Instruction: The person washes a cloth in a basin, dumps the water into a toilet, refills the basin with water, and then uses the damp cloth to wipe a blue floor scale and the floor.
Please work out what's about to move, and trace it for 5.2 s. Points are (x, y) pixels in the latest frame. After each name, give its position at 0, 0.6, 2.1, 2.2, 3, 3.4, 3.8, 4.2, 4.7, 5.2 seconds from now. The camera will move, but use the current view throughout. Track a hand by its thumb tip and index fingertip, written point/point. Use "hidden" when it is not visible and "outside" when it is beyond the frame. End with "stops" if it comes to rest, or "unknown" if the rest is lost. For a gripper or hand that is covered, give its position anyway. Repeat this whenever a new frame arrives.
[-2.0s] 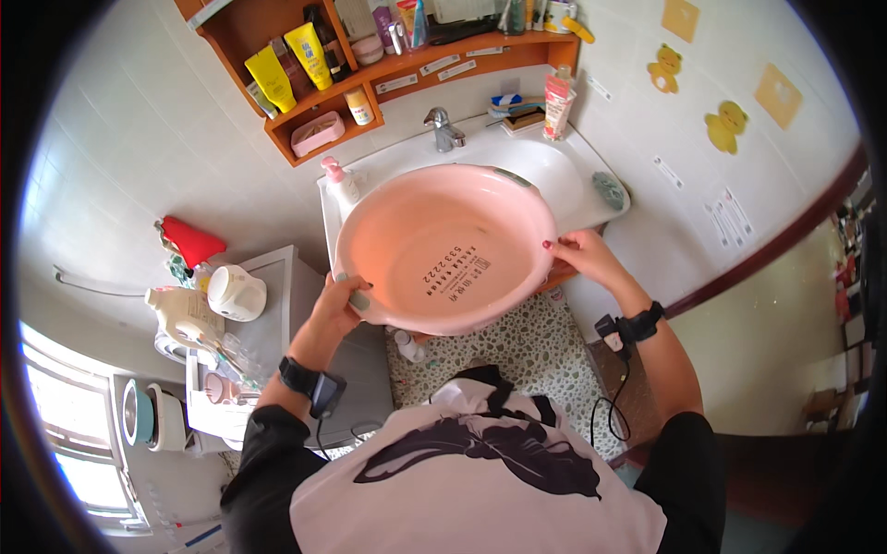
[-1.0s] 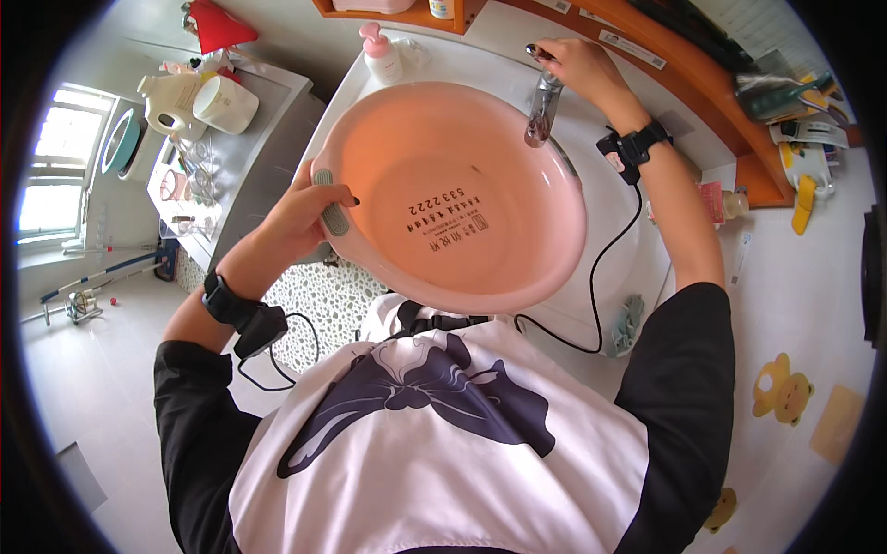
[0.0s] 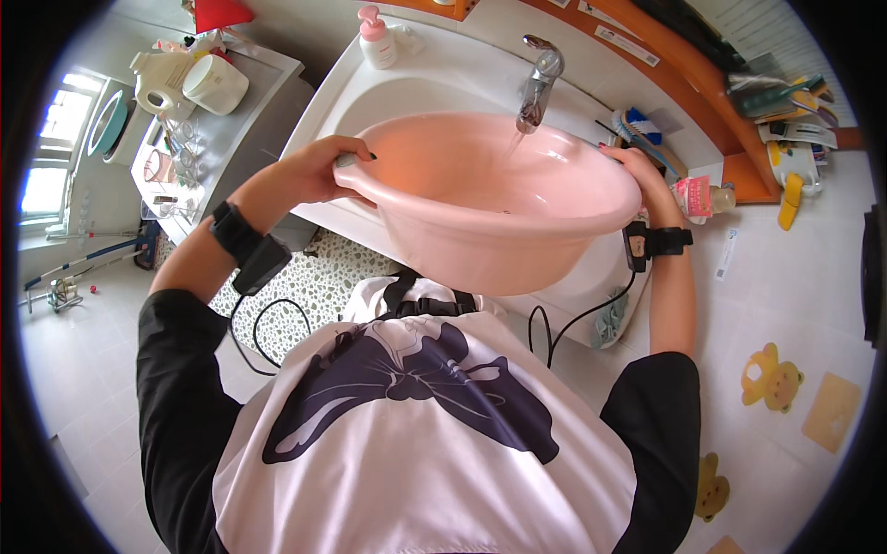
pink plastic basin: (489, 201) (537, 208) (503, 199) (499, 197) (414, 137) (412, 140) (401, 139) (402, 139) (402, 138) (407, 134)
left hand: (369, 155)/(381, 159) (438, 172)/(445, 181) (420, 140)/(422, 143) (415, 140)/(416, 143) (325, 152)/(315, 146) (324, 163)/(317, 152) (324, 173)/(316, 167) (326, 173)/(316, 172) (323, 174)/(314, 175) (343, 197)/(343, 187)
right hand: (602, 151)/(594, 161) (671, 149)/(667, 163) (642, 223)/(634, 223) (637, 217)/(629, 217) (553, 136)/(540, 133) (557, 138)/(544, 131) (526, 153)/(523, 146) (389, 213)/(397, 213) (445, 204)/(455, 189) (508, 108)/(512, 104)

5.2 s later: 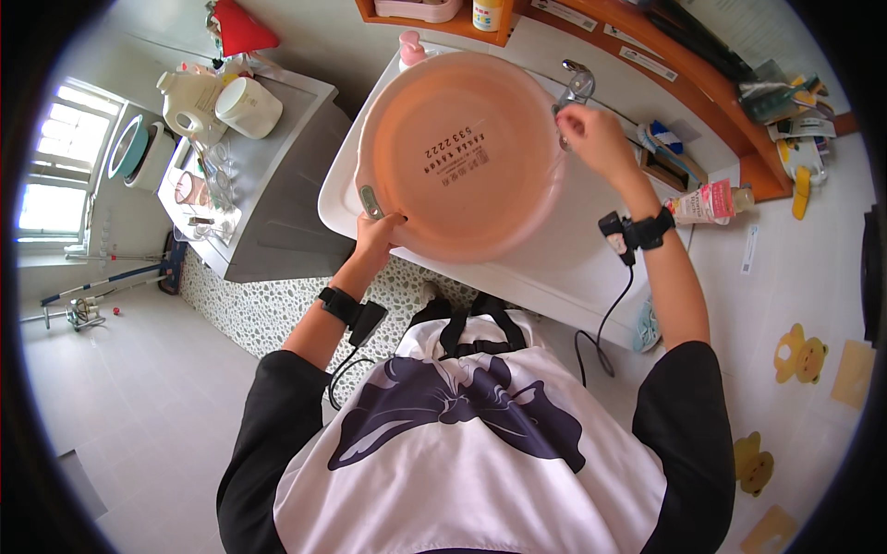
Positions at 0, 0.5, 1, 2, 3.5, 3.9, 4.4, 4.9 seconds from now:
pink plastic basin: (462, 157) (477, 172) (485, 230) (262, 321) (158, 192) (178, 150) (202, 130) (206, 110)
chrome faucet lever: (578, 73) (571, 71) (573, 91) (573, 91) hidden hidden hidden hidden
left hand: (402, 216)/(400, 207) (394, 209)/(397, 195) (376, 265)/(389, 252) (274, 406)/(272, 401) (145, 225)/(147, 223) (160, 171)/(162, 171) (189, 141)/(192, 140) (193, 114)/(194, 110)
right hand: (559, 128)/(560, 125) (546, 88)/(550, 46) (625, 105)/(621, 76) (528, 139)/(518, 147) (151, 178)/(156, 187) (153, 165)/(158, 174) (124, 241)/(131, 245) (114, 254)/(119, 254)

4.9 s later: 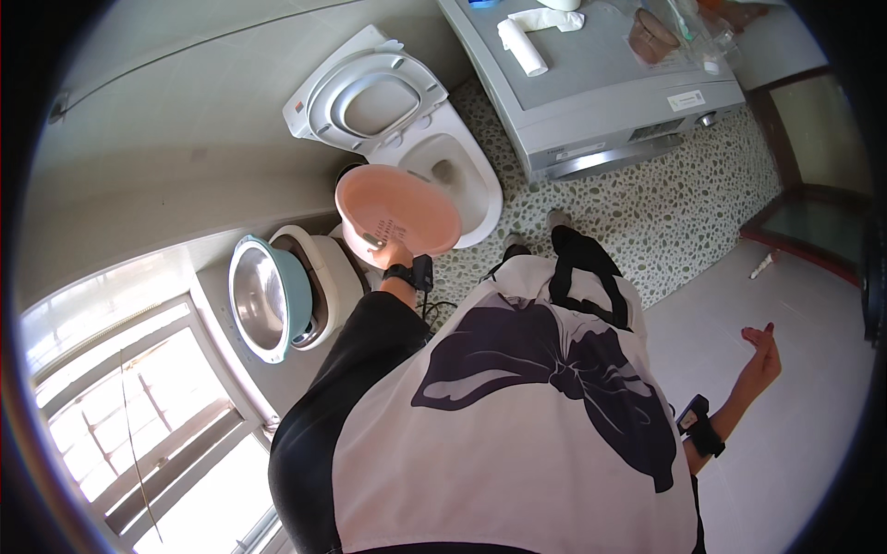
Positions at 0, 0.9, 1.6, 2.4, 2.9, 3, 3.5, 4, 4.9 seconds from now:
pink plastic basin: (396, 215) (369, 175) (401, 191) (445, 261) (668, 255) (702, 259) (796, 235) (815, 142) hidden
left hand: (385, 240)/(373, 244) (371, 240)/(352, 224) (383, 238)/(378, 235) (441, 334)/(438, 326) (628, 285)/(620, 275) (664, 278)/(657, 268) (776, 228)/(771, 222) (800, 132)/(794, 127) unknown
right hand: (768, 332)/(751, 334) (763, 341)/(746, 343) (750, 365)/(733, 364) (766, 350)/(753, 352) (780, 351)/(771, 371) (782, 360)/(774, 383) (786, 355)/(786, 367) (840, 255)/(842, 265) unknown

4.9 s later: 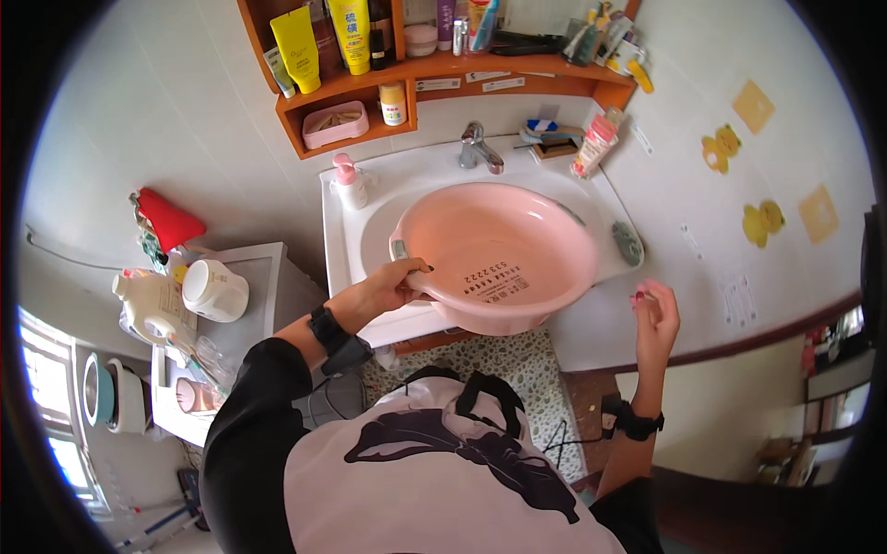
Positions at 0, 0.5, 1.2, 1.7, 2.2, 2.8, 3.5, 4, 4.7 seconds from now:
pink plastic basin: (495, 258) (485, 218) (485, 220) (489, 221) stops
gray-green cloth: (626, 242) (626, 242) (626, 242) (626, 242) (626, 242) (626, 242) (629, 239) (557, 188) (486, 205)
left hand: (424, 268)/(428, 268) (433, 253)/(432, 253) (435, 259)/(436, 265) (416, 262)/(419, 263) (386, 310)/(382, 301) (407, 283)/(422, 236) (399, 350)/(395, 318) (389, 325)/(388, 305) (404, 271)/(400, 275)
right hand: (642, 298)/(648, 284) (479, 152)/(490, 138) (491, 116)/(512, 113) (571, 207)/(576, 212) (609, 262)/(620, 256) (592, 248)/(606, 212) (630, 259)/(644, 236) (551, 195)/(557, 180) (573, 220)/(577, 217)

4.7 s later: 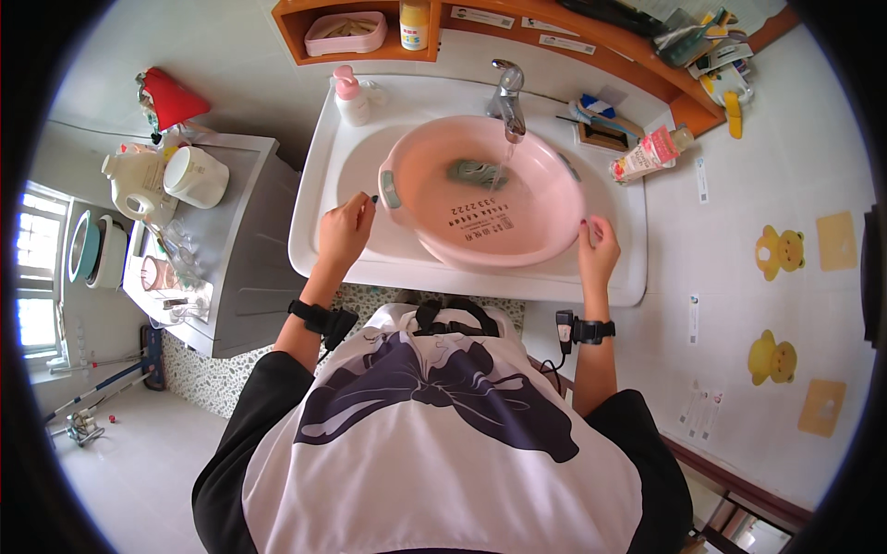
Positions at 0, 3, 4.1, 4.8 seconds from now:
left hand: (369, 209)/(364, 212) (154, 236)/(138, 232) (341, 297)/(328, 266) (334, 300)/(324, 264)
right hand: (582, 222)/(589, 220) (801, 244)/(862, 264) (633, 328)/(611, 317) (612, 268)/(629, 258)

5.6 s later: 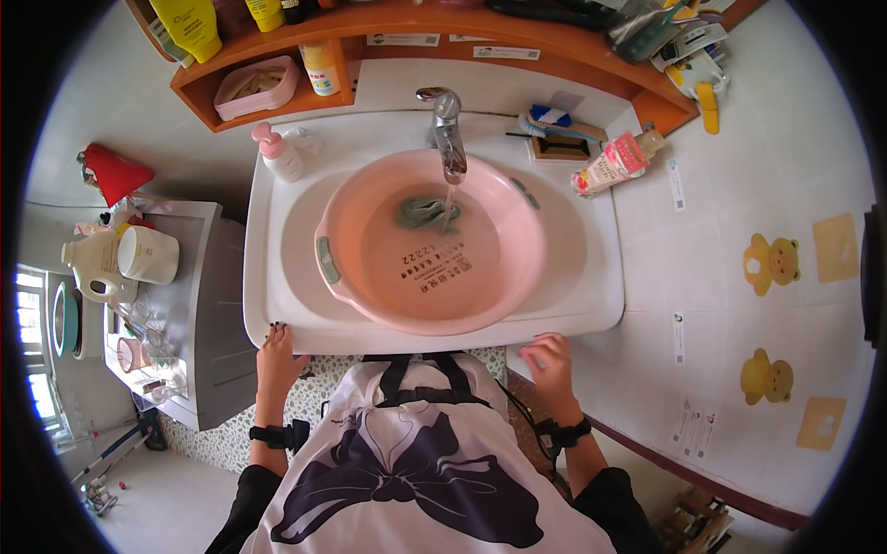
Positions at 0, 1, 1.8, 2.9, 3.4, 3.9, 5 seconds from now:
left hand: (304, 360)/(285, 331) (303, 352)/(300, 342) (311, 344)/(312, 343) (304, 351)/(306, 347) (304, 349)/(305, 346) (422, 200)/(441, 194) (415, 264)/(413, 265)
right hand: (530, 353)/(530, 352) (533, 331)/(574, 316) (532, 332)/(546, 328) (531, 327)/(543, 321) (529, 330)/(547, 319) (519, 323)/(542, 315) (530, 320)/(559, 307)

